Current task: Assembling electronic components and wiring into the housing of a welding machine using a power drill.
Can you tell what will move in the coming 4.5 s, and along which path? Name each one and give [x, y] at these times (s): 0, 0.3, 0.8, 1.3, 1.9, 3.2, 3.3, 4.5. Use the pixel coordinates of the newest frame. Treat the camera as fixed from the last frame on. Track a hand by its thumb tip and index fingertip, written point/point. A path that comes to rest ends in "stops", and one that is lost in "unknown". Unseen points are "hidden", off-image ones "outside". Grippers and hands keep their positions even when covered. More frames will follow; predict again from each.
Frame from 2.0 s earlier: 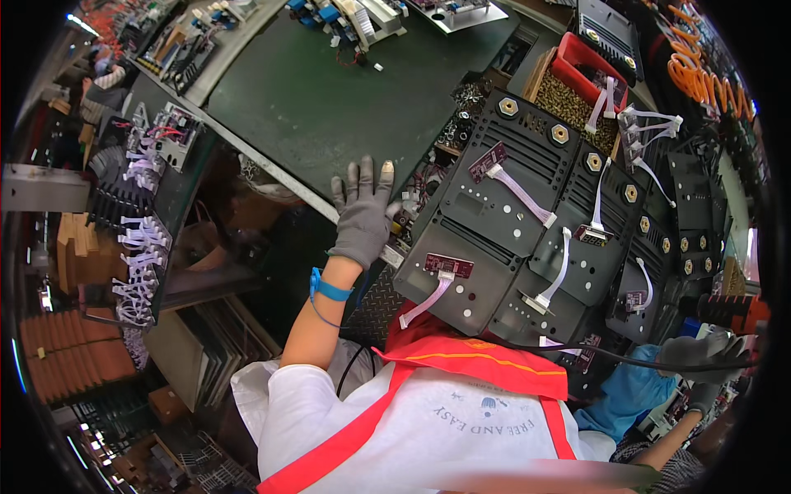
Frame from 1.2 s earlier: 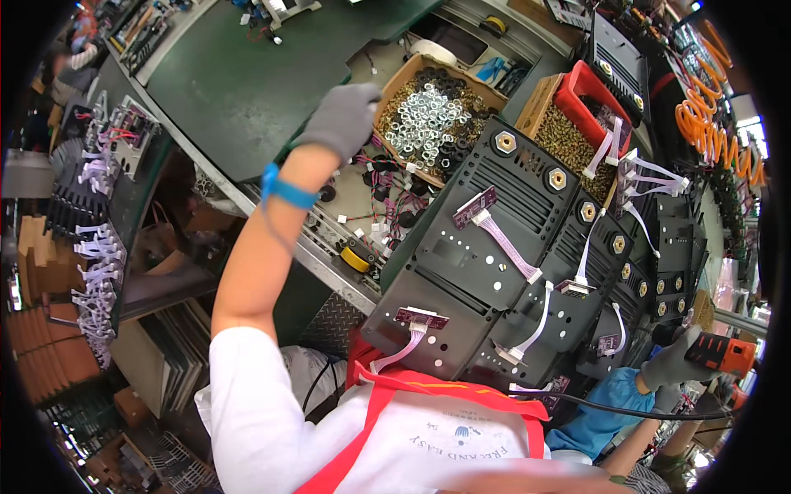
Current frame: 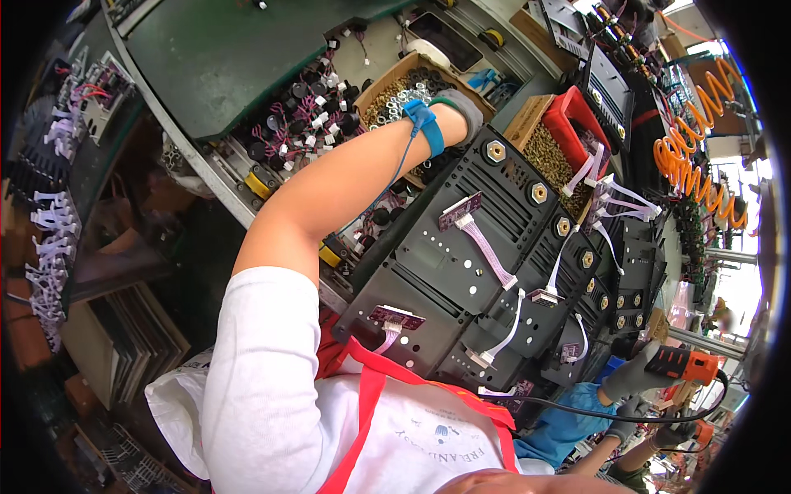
orange and black power drill: [680, 364] [681, 363] [679, 369] [670, 369] [656, 366] [604, 390] [604, 390] [625, 377]
left hand: [448, 130]/[453, 123] [463, 119]/[462, 116] [451, 135]/[451, 128] [461, 114]/[461, 106] [444, 95]/[453, 105] [534, 313]/[530, 341] [534, 313]/[529, 341] [553, 298]/[535, 282]
right hand: [657, 341]/[677, 361] [659, 337]/[684, 365] [655, 345]/[673, 366] [651, 344]/[675, 359] [648, 340]/[657, 342] [619, 434]/[625, 407] [619, 434]/[625, 406] [645, 406]/[654, 377]

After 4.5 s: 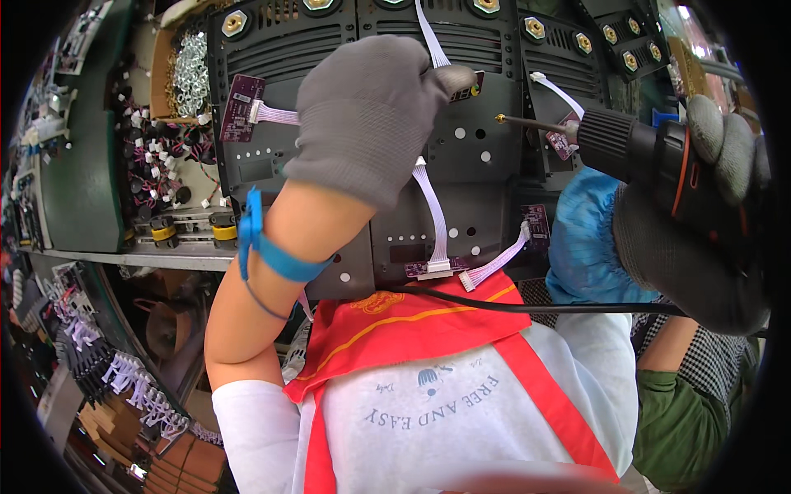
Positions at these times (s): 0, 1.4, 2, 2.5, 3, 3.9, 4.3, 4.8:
orange and black power drill: [674, 163] [552, 171] [514, 168] [529, 146] [530, 144] hidden hidden hidden
purple display board with ribbon cable: [460, 86] [418, 153] [418, 151] [420, 148] [420, 148] [420, 148] [406, 157] [401, 155]
purple display board with ribbon cable: [436, 268] [436, 268] [436, 268] [436, 268] [436, 268] [440, 253] [422, 254] [429, 293]
left hand: [456, 83]/[417, 81] [413, 185]/[404, 177] [406, 180]/[404, 169] [443, 261]/[432, 250] [380, 190]/[370, 170] [402, 222]/[410, 188] [387, 219]/[406, 183] [404, 258]/[421, 229]
right hand: [736, 226]/[731, 155] [647, 256]/[599, 167] [622, 246]/[560, 159] [641, 207]/[571, 114] [643, 193]/[567, 101] [475, 157]/[478, 102] [427, 176]/[399, 128] [423, 174]/[396, 126]

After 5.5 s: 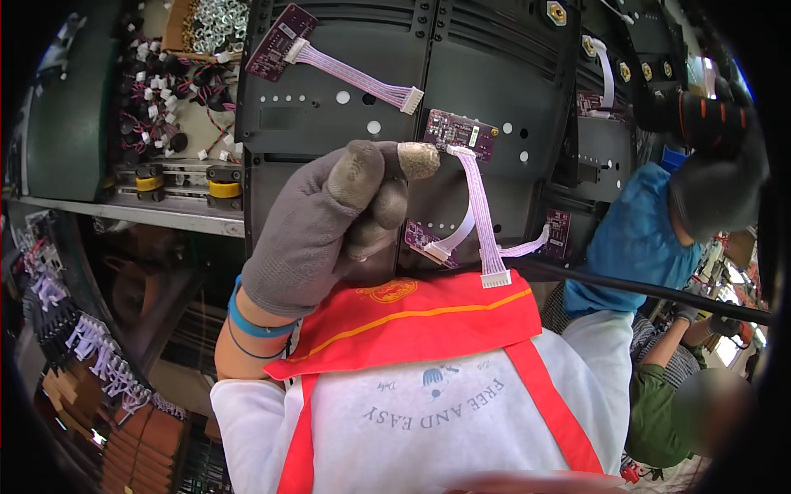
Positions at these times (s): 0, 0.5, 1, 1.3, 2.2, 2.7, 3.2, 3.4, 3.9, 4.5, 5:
orange and black power drill: [698, 121] [648, 211] [630, 237] [603, 220] [508, 196] [512, 199] [589, 93] [444, 75] [404, 91] [439, 49] [660, 5]
purple display board with ribbon cable: [281, 42] [281, 42] [281, 42] [281, 42] [281, 42] [281, 42] [281, 42] [281, 42] [281, 42] [281, 42] [289, 25]
handful of brass screws: hidden hidden hidden [345, 232] hidden hidden hidden [264, 186] hidden hidden hidden
left hand: [350, 130]/[414, 181] [370, 121]/[442, 178] [358, 132]/[452, 178] [358, 145]/[408, 205] [423, 145]/[430, 113] [432, 153]/[427, 116] [279, 133]/[314, 106] [237, 120]/[293, 122] [241, 111]/[303, 118] [238, 123]/[296, 125] [292, 56]/[281, 33]

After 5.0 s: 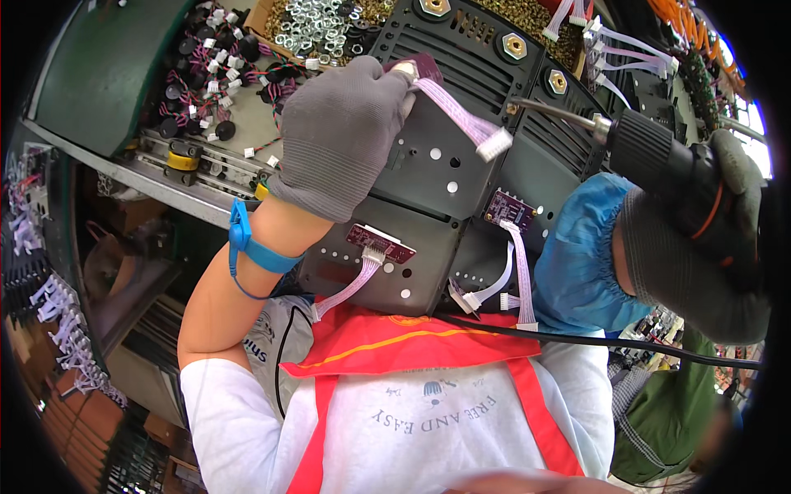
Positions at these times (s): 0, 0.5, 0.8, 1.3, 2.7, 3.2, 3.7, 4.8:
orange and black power drill: [686, 179] [522, 183] [490, 180] [571, 212] [605, 243] [626, 253] [621, 224] [549, 192]
purple display board with ribbon cable: [414, 70] [375, 161] [377, 155] hidden hidden hidden [380, 183] [386, 160]
left hand: [405, 99]/[402, 73] [360, 186]/[364, 172] [362, 183]/[369, 163] [394, 188]/[398, 144] [406, 193]/[416, 146] [409, 205]/[424, 165] [397, 208]/[398, 152] [378, 192]/[392, 170]
right hand: [759, 278]/[762, 233] [685, 308]/[583, 168] [637, 291]/[532, 160] [692, 433]/[706, 360] [699, 433]/[704, 345] [704, 404]/[720, 337] [725, 318]/[713, 266] [699, 281]/[632, 140]

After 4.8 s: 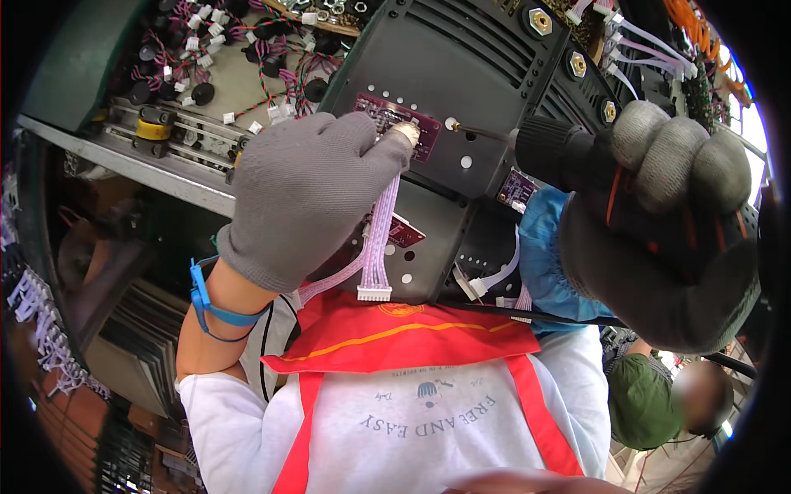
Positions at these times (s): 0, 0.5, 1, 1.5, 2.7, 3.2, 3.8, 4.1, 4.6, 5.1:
orange and black power drill: [618, 183] [584, 159] [562, 154] [624, 150] [614, 190] [627, 205] [602, 181] [584, 145] [502, 143] [424, 122]
purple display board with ribbon cable: [398, 126] [395, 115] [395, 115] [383, 113] [383, 113] [383, 113] [383, 113] [389, 115] [398, 119] [385, 113]
left hand: [383, 164]/[404, 139] [371, 156]/[391, 128] [375, 154]/[392, 131] [340, 130]/[341, 92] [293, 71]/[372, 117] [314, 71]/[378, 131] [301, 75]/[332, 67] [329, 130]/[370, 67] [342, 124]/[355, 85] [349, 131]/[342, 106]
right hand: [742, 292]/[718, 151] [729, 256]/[686, 117] [731, 246]/[674, 101] unknown

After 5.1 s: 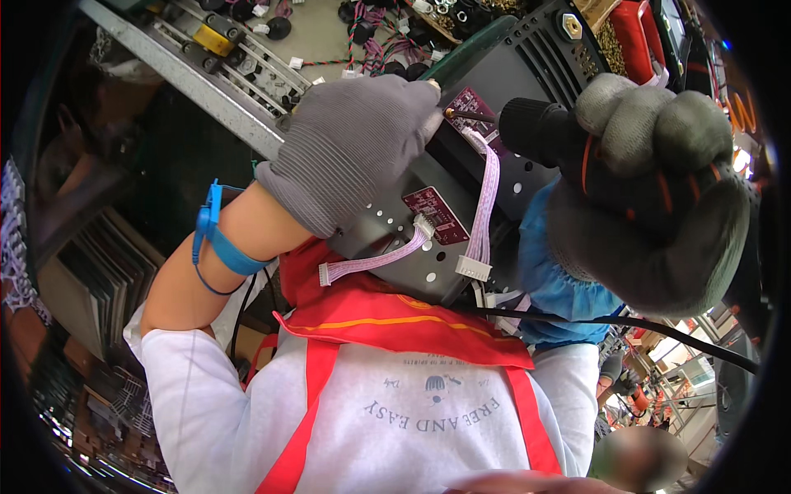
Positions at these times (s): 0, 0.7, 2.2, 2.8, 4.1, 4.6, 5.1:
orange and black power drill: [599, 161] [668, 219] [623, 353] [615, 391] [539, 395] [499, 433] [489, 369]
purple display board with ribbon cable: [476, 121] [479, 143] stops
purple display board with ribbon cable: [435, 215] [435, 215] [435, 215] [426, 192] [388, 232] [384, 220] [396, 226]
left hand: [434, 123]/[432, 98] [357, 85]/[392, 79] [367, 152]/[439, 178] [402, 237]/[423, 223] [355, 259]/[382, 243] [355, 248]/[377, 235] [355, 241]/[382, 228]

